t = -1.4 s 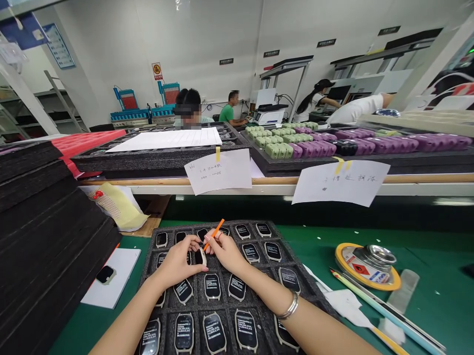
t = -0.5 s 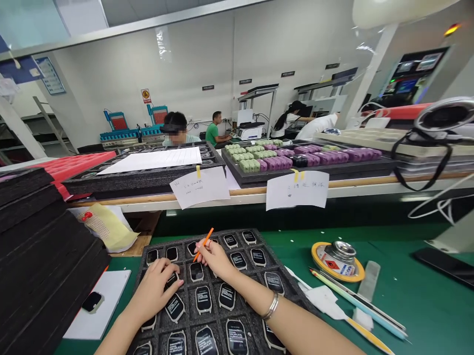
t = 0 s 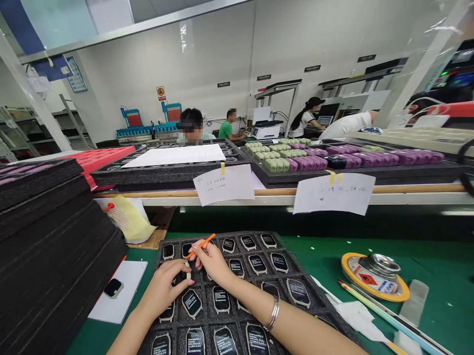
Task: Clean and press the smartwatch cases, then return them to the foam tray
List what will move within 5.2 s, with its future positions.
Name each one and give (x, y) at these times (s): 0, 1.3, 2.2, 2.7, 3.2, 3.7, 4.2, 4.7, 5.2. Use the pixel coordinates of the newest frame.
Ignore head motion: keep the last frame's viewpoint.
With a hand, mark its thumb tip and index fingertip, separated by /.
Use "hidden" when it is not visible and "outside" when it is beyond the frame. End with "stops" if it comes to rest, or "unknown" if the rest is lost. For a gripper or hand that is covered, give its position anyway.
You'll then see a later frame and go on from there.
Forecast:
orange pointed stick: (201, 246) (202, 250) (187, 256) (186, 259) (186, 259) (185, 256) (188, 266) (189, 283) (187, 291)
silver smartwatch case: (167, 313) (167, 313) (167, 313) (167, 313) (167, 313) (167, 313) (168, 302) (160, 304) (161, 304)
left hand: (190, 278)/(190, 274) (180, 271)/(180, 270) (169, 282)/(171, 275) (169, 282)/(165, 268) (168, 281)/(165, 269) (170, 281)/(168, 273) (170, 304)/(170, 286) stops
right hand: (190, 244)/(189, 249) (190, 249)/(189, 255) (174, 254)/(173, 257) (174, 257)/(173, 261) (173, 259)/(173, 262) (173, 256)/(172, 257) (174, 265)/(175, 269) (172, 284)/(176, 290) (174, 294)/(178, 301)

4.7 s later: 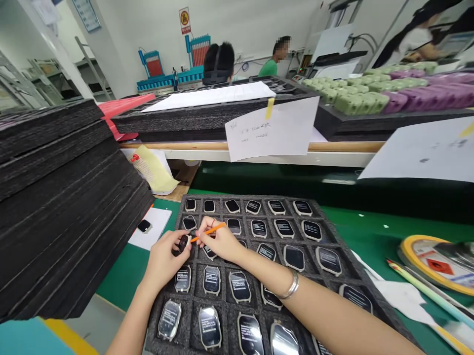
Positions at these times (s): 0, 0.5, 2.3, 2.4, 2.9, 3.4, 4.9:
orange pointed stick: (207, 232) (205, 238) hidden (226, 219) (234, 218) (233, 226) (272, 229)
left hand: (188, 244)/(189, 233) (187, 244)/(189, 232) (243, 248)/(242, 223) (226, 238)/(225, 229) (217, 253)/(215, 243) (213, 255)/(215, 246) (235, 265)/(241, 252)

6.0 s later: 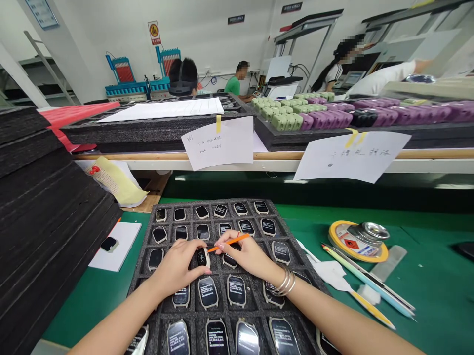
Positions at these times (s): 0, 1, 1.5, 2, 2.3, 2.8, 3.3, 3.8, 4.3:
orange pointed stick: (229, 243) (230, 235) (236, 221) (235, 248) (233, 254) (232, 255) (232, 254) (247, 241) (235, 244)
black foam grid tray: (221, 268) (221, 268) (223, 252) stops
silver smartwatch case: (202, 257) (203, 253) (204, 246) (206, 240) stops
silver smartwatch case: (207, 292) (207, 292) (207, 292) (203, 273) (203, 269) (204, 269) stops
silver smartwatch case: (181, 295) (181, 295) (181, 295) (181, 295) (181, 295) (181, 295) (181, 295) (179, 269) (179, 268)
left hand: (208, 270)/(205, 249) (210, 238)/(207, 243) (219, 244)/(215, 248) (210, 281)/(213, 270) (209, 279)/(211, 271) (208, 280)/(207, 259) (198, 267)/(196, 263) (185, 275)/(185, 261) (182, 277)/(184, 265)
right hand: (216, 241)/(218, 248) (220, 232)/(218, 236) (221, 219)/(221, 224) (222, 245)/(222, 251) (218, 252)/(222, 259) (219, 253)/(222, 262) (219, 251)/(223, 261) (235, 237)/(228, 237) (227, 242)/(218, 237)

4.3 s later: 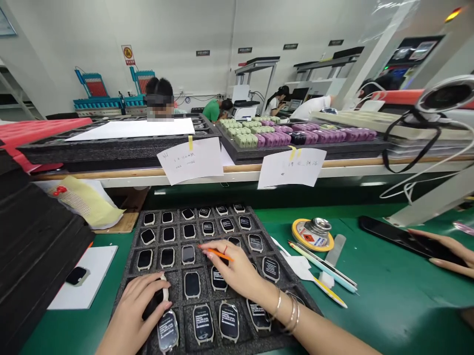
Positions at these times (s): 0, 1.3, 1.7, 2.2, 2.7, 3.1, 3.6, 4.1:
orange pointed stick: (216, 253) (188, 275) (190, 269) (169, 284) (166, 297) (165, 299) (162, 326) (163, 340)
silver smartwatch case: hidden hidden (141, 290) (138, 294) (135, 297) (135, 298) (139, 294) (139, 294)
silver smartwatch case: (126, 334) (126, 334) (126, 334) (126, 334) (126, 334) (126, 334) (120, 341) (114, 340)
left hand: (165, 299)/(168, 285) (165, 298)/(162, 280) (153, 285)/(147, 272) (139, 294)/(145, 275) (138, 294)/(145, 280) (140, 293)/(144, 281) (132, 345)/(133, 318) (127, 340)/(133, 315)
right hand: (208, 253)/(200, 250) (178, 273)/(175, 283) (181, 267)/(176, 272) (162, 288)/(150, 289) (161, 299)/(143, 295) (159, 302)/(141, 298) (158, 329)/(141, 330) (158, 346)/(136, 351)

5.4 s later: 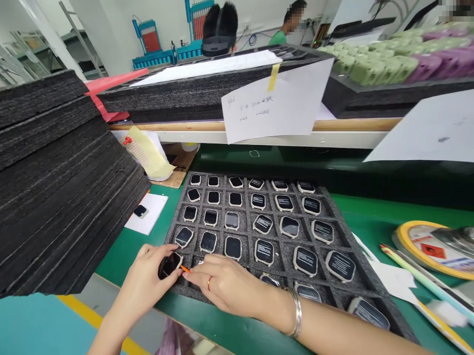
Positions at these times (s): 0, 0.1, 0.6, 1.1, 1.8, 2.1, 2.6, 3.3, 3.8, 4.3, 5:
orange pointed stick: (187, 269) (206, 269) (234, 256) (231, 265) (231, 268) (232, 268) (233, 266) (270, 262) (267, 267) (269, 268) (270, 271)
left hand: (176, 265)/(178, 247) (179, 264)/(179, 247) (211, 284)/(212, 279) (199, 285)/(205, 276) (200, 285)/(198, 263) (201, 284)/(199, 261) (208, 278)/(209, 262) (236, 295)/(242, 281) (234, 292)/(238, 280) (232, 292)/(232, 270) (234, 292)/(233, 270)
right hand: (195, 279)/(182, 278) (201, 268)/(186, 266) (221, 254)/(216, 255) (220, 266)/(212, 265) (221, 268)/(214, 270) (222, 269)/(214, 272) (227, 265)/(220, 267) (257, 259)/(254, 265) (253, 264)/(252, 274) stops

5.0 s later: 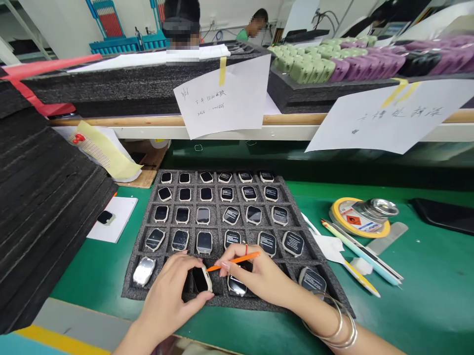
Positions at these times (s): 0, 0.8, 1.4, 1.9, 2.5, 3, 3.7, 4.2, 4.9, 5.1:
orange pointed stick: (233, 261) (314, 239) (301, 245) (258, 271) (257, 273) (277, 269) (306, 277) (304, 279) (399, 283) (390, 288)
silver smartwatch case: (201, 280) hidden hidden hidden hidden hidden (199, 260) stops
silver smartwatch case: (236, 284) (236, 284) (218, 270) (217, 266) (217, 267) (223, 270) hidden hidden (222, 257) (222, 257)
left hand: (205, 287)/(203, 267) (219, 296)/(230, 288) (227, 285)/(229, 272) (216, 278)/(224, 270) (218, 280)/(219, 255) (230, 280)/(232, 260) (260, 288)/(260, 277) (257, 288)/(258, 264) (309, 305)/(307, 283) (306, 300)/(304, 278)
right hand: (219, 261)/(220, 270) (297, 232)/(290, 234) (282, 238)/(275, 241) (246, 266)/(240, 271) (244, 267)/(238, 273) (263, 262)/(255, 268) (288, 268)/(281, 278) (284, 268)/(278, 277) (381, 268)/(345, 264) (349, 262)/(336, 263)

